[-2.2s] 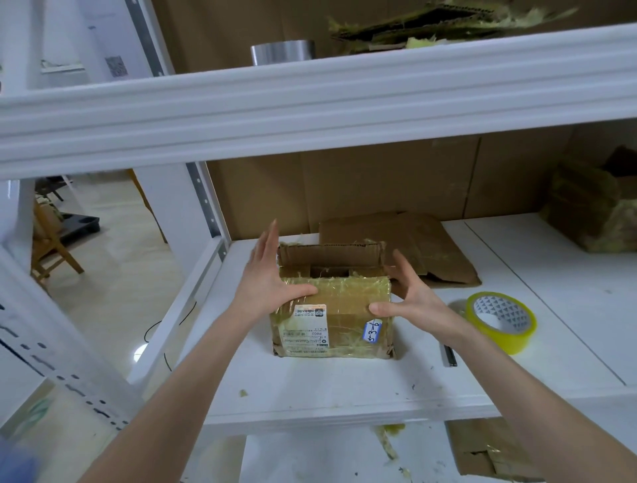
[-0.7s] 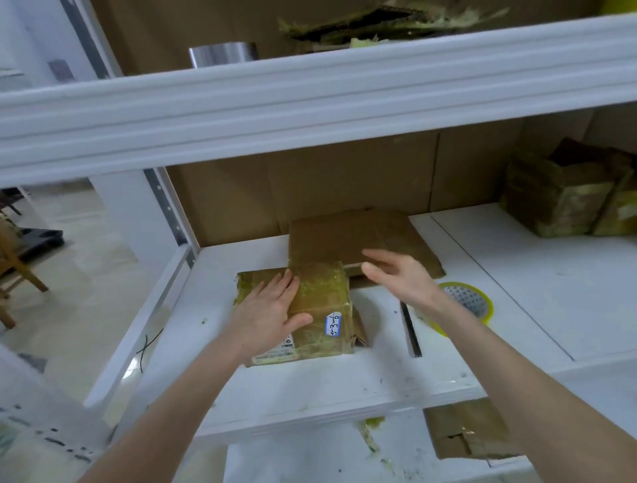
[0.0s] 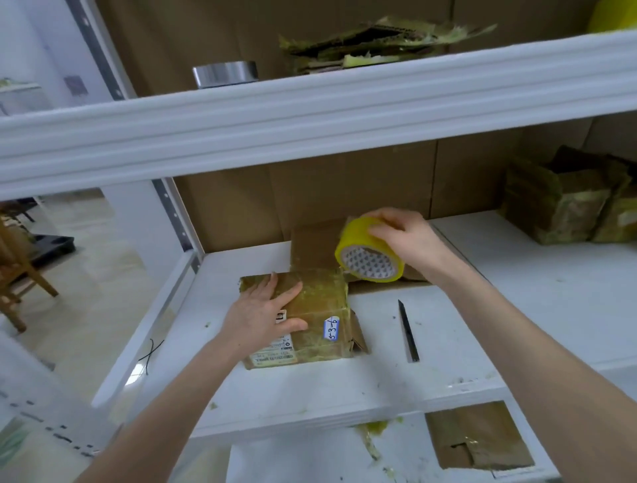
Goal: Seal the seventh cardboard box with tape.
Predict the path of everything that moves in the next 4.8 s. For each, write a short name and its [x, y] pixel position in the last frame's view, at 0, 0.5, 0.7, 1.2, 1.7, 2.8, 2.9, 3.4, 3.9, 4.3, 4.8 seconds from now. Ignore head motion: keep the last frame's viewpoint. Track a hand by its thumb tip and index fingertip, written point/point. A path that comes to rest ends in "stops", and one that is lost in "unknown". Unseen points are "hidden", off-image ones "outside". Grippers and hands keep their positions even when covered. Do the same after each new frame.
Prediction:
small taped cardboard box with labels: [301, 317] [287, 324] [287, 324] [287, 324] [287, 324] [304, 323] [305, 323] [303, 320] [305, 318] [304, 316] [292, 307]
yellow tape roll: [369, 252] [311, 269] [303, 267] [286, 271] [285, 278] [338, 267] [339, 268] [340, 271] [398, 290] [414, 303] [399, 289]
left hand: [308, 323]/[301, 277] [281, 240]/[281, 257] [275, 250]/[274, 259] [225, 263]/[226, 274] [223, 296]/[225, 306] [292, 324]/[272, 274] [292, 324]/[273, 275] [339, 328]/[315, 273] [334, 327]/[318, 272] [337, 318]/[322, 273] [340, 295]/[336, 269]
right hand: [368, 225]/[357, 220] [288, 240]/[288, 239] [276, 255]/[292, 239] [273, 269]/[287, 241] [265, 270]/[276, 247] [310, 255]/[313, 232] [310, 258]/[319, 238] [326, 267]/[324, 229] [381, 255]/[377, 250] [385, 280]/[383, 274] [376, 267]/[374, 259]

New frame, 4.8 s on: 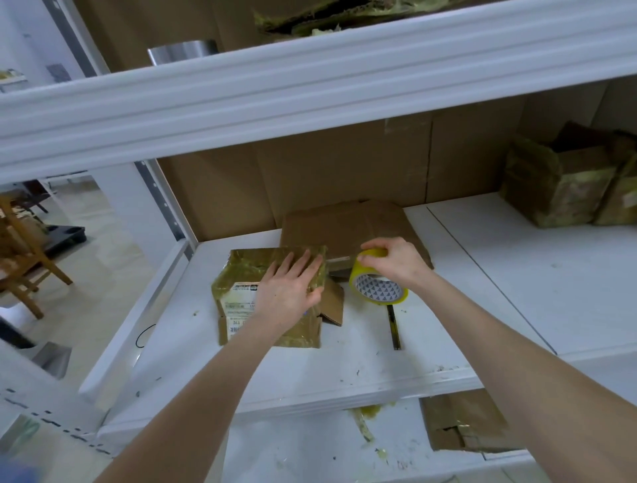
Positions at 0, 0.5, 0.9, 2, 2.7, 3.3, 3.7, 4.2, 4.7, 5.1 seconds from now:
small taped cardboard box with labels: [273, 297] [280, 291] [285, 291] [282, 290] [290, 288] [290, 288] [290, 288] [290, 288] [290, 289] [293, 300]
yellow tape roll: [378, 278] [377, 266] [379, 263] [393, 291] [393, 299] [390, 296] [416, 289] [443, 298] [421, 299] [410, 287]
slim dark utility knife: [393, 326] [393, 326] [393, 307] [332, 263] [342, 268] [351, 272] [357, 275] [393, 297] [378, 327] [378, 327]
left hand: [322, 284]/[319, 257] [336, 276]/[324, 257] [401, 322]/[379, 308] [332, 265]/[320, 263] [329, 277]/[334, 260] [319, 290]/[336, 275] [338, 287]/[348, 271] [381, 295]/[391, 278] [324, 274]/[320, 251] [314, 288]/[325, 256]
right hand: [358, 256]/[359, 247] [358, 242]/[358, 239] [360, 237]/[359, 235] [360, 267]/[366, 261] [369, 267]/[364, 272] [370, 259]/[363, 267] [402, 247]/[397, 256] [432, 258]/[429, 264] [412, 262]/[408, 267] [408, 247]/[403, 250]

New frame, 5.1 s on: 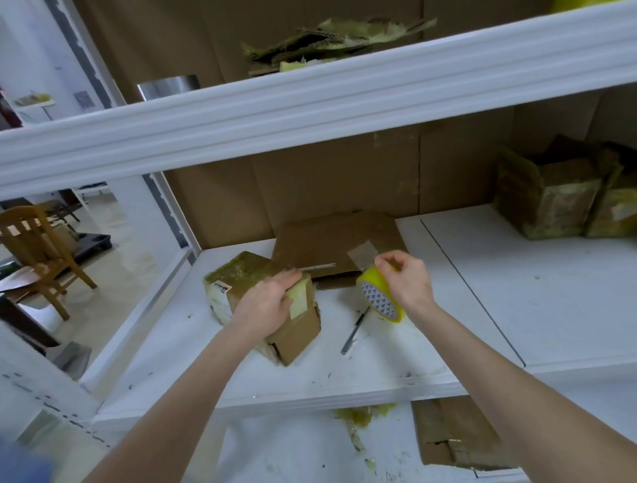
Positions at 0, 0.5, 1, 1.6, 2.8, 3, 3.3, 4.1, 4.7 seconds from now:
small taped cardboard box with labels: [263, 304] [250, 313] [272, 294] [269, 289] [275, 289] [275, 289] [275, 289] [275, 289] [275, 272]
yellow tape roll: [380, 295] [305, 299] [325, 306] [333, 298] [336, 304] [335, 309] [335, 301] [333, 289] [313, 287]
left hand: [288, 294]/[301, 264] [243, 304]/[226, 293] [259, 291]/[265, 265] [282, 312]/[278, 261] [220, 295]/[227, 299] [220, 297]/[224, 300] [219, 297]/[223, 299] [230, 295]/[231, 295] [252, 285]/[226, 266]
right hand: [378, 256]/[374, 260] [307, 261]/[303, 263] [336, 270]/[333, 270] [334, 271]/[325, 269] [319, 297]/[330, 296] [322, 298]/[328, 299] [321, 284]/[333, 284] [320, 275]/[336, 271] [302, 271]/[318, 273]

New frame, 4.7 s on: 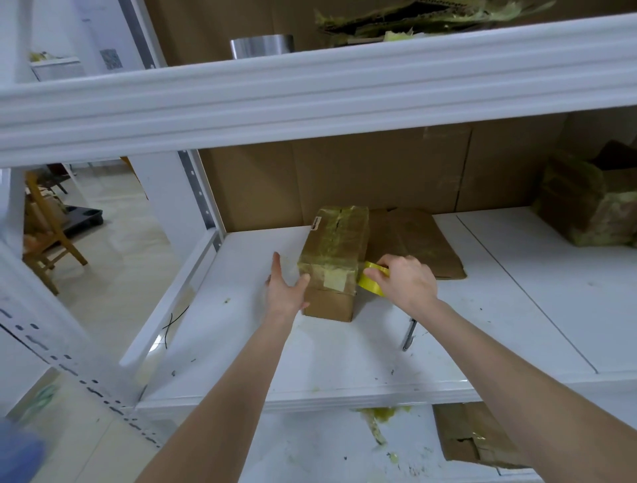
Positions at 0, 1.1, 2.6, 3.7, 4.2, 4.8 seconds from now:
small taped cardboard box with labels: [333, 261] [327, 285] [321, 275] [326, 267] stops
yellow tape roll: [376, 279] [383, 293] [381, 307] [382, 297] [396, 285] [408, 289]
slim dark utility knife: [411, 331] [411, 331] [430, 273] [346, 260] [358, 268] [354, 277]
left hand: [306, 273]/[276, 250] [282, 300]/[267, 282] [344, 279]/[349, 266] [331, 272]/[333, 267] [340, 293]/[345, 275] [338, 283]/[338, 280]
right hand: [366, 262]/[378, 265] [368, 279]/[374, 285] [420, 273]/[430, 284] [370, 277]/[379, 292] [378, 273]/[386, 277] [390, 273]/[389, 267]

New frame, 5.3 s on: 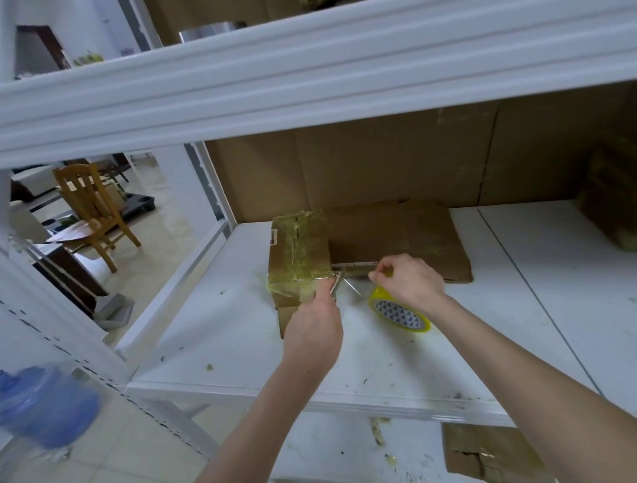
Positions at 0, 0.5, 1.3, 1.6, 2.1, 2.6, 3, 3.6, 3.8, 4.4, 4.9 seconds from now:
small taped cardboard box with labels: [300, 269] [300, 269] [320, 266] [319, 268] [322, 268] [344, 265] [344, 265] [344, 265] [344, 265] [348, 265] [325, 262]
yellow tape roll: [399, 309] [397, 308] [394, 300] [406, 302] [403, 301] [428, 311] [462, 307] [505, 293] [511, 287] [541, 314] [541, 314]
slim dark utility knife: [335, 284] [349, 291] [358, 295] [369, 296] [352, 293] [367, 320] [359, 329] [347, 344] stops
left hand: [328, 295]/[334, 271] [332, 308]/[345, 283] [340, 313]/[353, 294] [355, 309]/[369, 290] [355, 314]/[370, 295] [356, 337]/[376, 319] [452, 281]/[441, 273] [485, 266]/[489, 272] [491, 271]/[495, 276] [351, 244]/[360, 230] [321, 247]/[312, 246]
right hand: [369, 268]/[374, 276] [369, 267]/[370, 276] [380, 276]/[375, 286] [392, 278]/[391, 284] [389, 272]/[387, 280] [417, 270]/[418, 278] [454, 276]/[455, 280] [489, 282]/[519, 254] [491, 281]/[512, 258] [433, 274]/[430, 268] [377, 255]/[371, 263]

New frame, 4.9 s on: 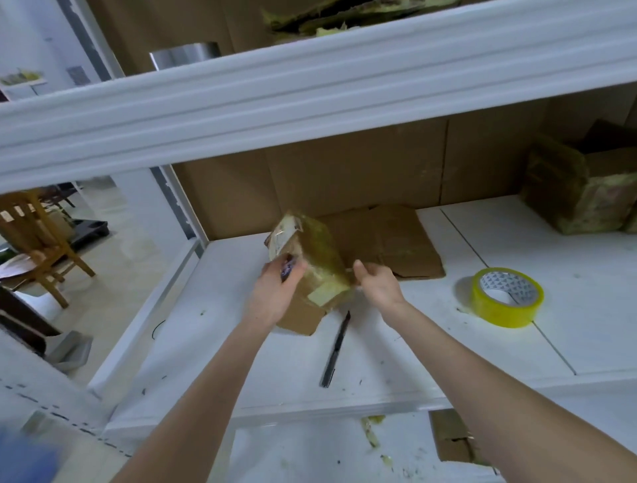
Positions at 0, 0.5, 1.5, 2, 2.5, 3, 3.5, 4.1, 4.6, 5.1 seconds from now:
small taped cardboard box with labels: [307, 271] [290, 279] [328, 296] [331, 294] [334, 295] [339, 292] [331, 289] [344, 288] [348, 286] [333, 293]
slim dark utility knife: [336, 350] [336, 351] [378, 348] [405, 345] [405, 345] [405, 345] hidden hidden hidden hidden
left hand: [305, 256]/[294, 256] [270, 271]/[260, 277] [292, 293]/[285, 282] [287, 309]/[290, 302] [289, 305]/[300, 302] [301, 308]/[302, 299] [295, 312]/[293, 288] [315, 310]/[303, 285] [349, 296]/[321, 275] [294, 304]/[293, 285]
right hand: [358, 259]/[352, 268] [323, 348]/[349, 331] [359, 283]/[358, 280] [369, 312]/[369, 309] [374, 316]/[374, 317] [384, 297]/[380, 309] [366, 297]/[359, 280] [368, 306]/[367, 278] [356, 305]/[379, 290] [369, 314]/[359, 286]

